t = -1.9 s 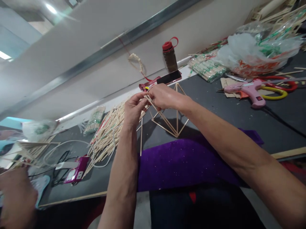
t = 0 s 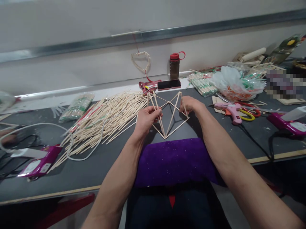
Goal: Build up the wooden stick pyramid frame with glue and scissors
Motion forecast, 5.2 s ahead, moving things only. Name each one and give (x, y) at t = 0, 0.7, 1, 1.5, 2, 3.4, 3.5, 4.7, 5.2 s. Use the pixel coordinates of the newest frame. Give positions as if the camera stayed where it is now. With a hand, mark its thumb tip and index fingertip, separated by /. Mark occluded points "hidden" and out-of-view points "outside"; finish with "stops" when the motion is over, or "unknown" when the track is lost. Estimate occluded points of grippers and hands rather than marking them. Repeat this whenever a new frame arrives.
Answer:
wooden stick pyramid frame: (169, 114) (165, 117) (164, 118) (164, 118) (164, 118) (164, 118) (164, 117) (161, 116) (160, 117)
single wooden stick: (159, 114) (151, 113) (153, 113) (153, 113) (154, 112) (153, 115) (153, 115) (150, 110) (151, 112)
left hand: (162, 110)/(161, 111) (155, 106)/(155, 108) (156, 107)/(156, 109) (158, 108)/(157, 109) (156, 107)/(155, 109) (157, 114)/(155, 115) (156, 114)/(154, 115) (156, 108)/(153, 111) (155, 108)/(154, 110)
right hand: (181, 113)/(182, 112) (171, 90)/(170, 91) (154, 91)/(152, 91) (148, 91)/(149, 91) (153, 88)/(156, 89) (149, 95)/(149, 94) (149, 96)/(149, 95) (154, 96)/(154, 93) (154, 88)/(155, 88)

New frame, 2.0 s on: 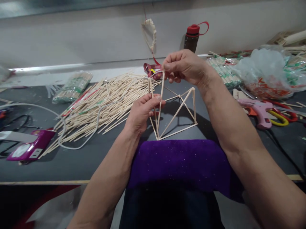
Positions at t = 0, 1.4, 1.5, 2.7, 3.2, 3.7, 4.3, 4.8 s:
wooden stick pyramid frame: (173, 111) (172, 111) (172, 111) (168, 108) stops
left hand: (164, 97)/(162, 100) (164, 106)/(161, 106) (163, 105)/(160, 107) (163, 98)/(159, 101) (163, 97)/(160, 100) (157, 99)/(154, 100) (158, 102)/(158, 102) (159, 103)/(157, 103)
right hand: (162, 69)/(166, 71) (156, 79)/(156, 77) (156, 81)/(156, 79) (162, 81)/(163, 78) (163, 70)/(165, 71) (161, 70)/(163, 71) (160, 75)/(162, 74) (157, 74)/(157, 74)

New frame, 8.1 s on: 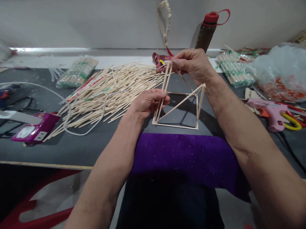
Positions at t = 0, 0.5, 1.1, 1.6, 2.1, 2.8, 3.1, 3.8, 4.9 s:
pink hot glue gun: (272, 110) (272, 110) (272, 110) (271, 107) (271, 108) outside hidden (223, 24) (211, 40)
right hand: (170, 62)/(172, 64) (191, 42)/(192, 53) (279, 117)/(281, 125) (271, 116)/(269, 121) (262, 115)/(271, 120) outside unknown

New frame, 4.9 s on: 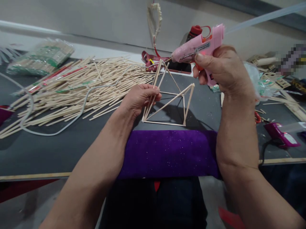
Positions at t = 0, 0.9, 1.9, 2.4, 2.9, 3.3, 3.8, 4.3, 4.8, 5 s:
pink hot glue gun: (201, 47) (200, 47) (199, 48) (198, 48) (197, 50) (196, 51) (199, 47) stops
right hand: (192, 58)/(197, 72) (194, 61)/(200, 75) (193, 61)/(201, 76) (190, 63)/(200, 78) (189, 63)/(199, 79) (189, 64)/(198, 79) (191, 61)/(199, 76) (191, 59)/(197, 73) stops

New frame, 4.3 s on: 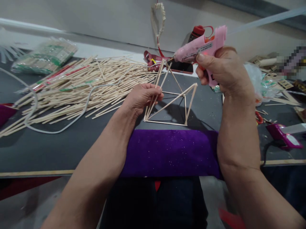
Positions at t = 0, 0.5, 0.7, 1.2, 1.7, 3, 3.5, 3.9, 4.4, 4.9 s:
pink hot glue gun: (203, 47) (203, 47) (205, 45) (204, 46) (203, 49) (204, 47) (208, 46) (215, 47) (198, 78) (183, 85)
right hand: (194, 58)/(200, 72) (193, 58)/(202, 74) (196, 58)/(202, 73) (197, 61)/(201, 75) (196, 64)/(197, 75) (195, 59)/(203, 76) (197, 56)/(201, 72) (209, 47)/(206, 62) (197, 76)/(195, 80) (193, 69)/(194, 71)

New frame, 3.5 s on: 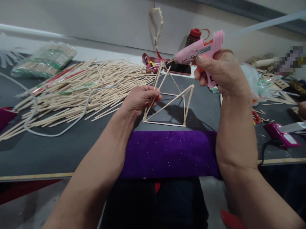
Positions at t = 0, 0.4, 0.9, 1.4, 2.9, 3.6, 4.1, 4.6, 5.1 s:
pink hot glue gun: (202, 51) (210, 51) (196, 79) (180, 87) (180, 87) (180, 87) hidden hidden hidden
right hand: (193, 59)/(198, 74) (205, 50)/(203, 64) (195, 77)/(193, 81) (190, 71)/(192, 73) (163, 58)/(162, 70) (160, 58)/(163, 69) stops

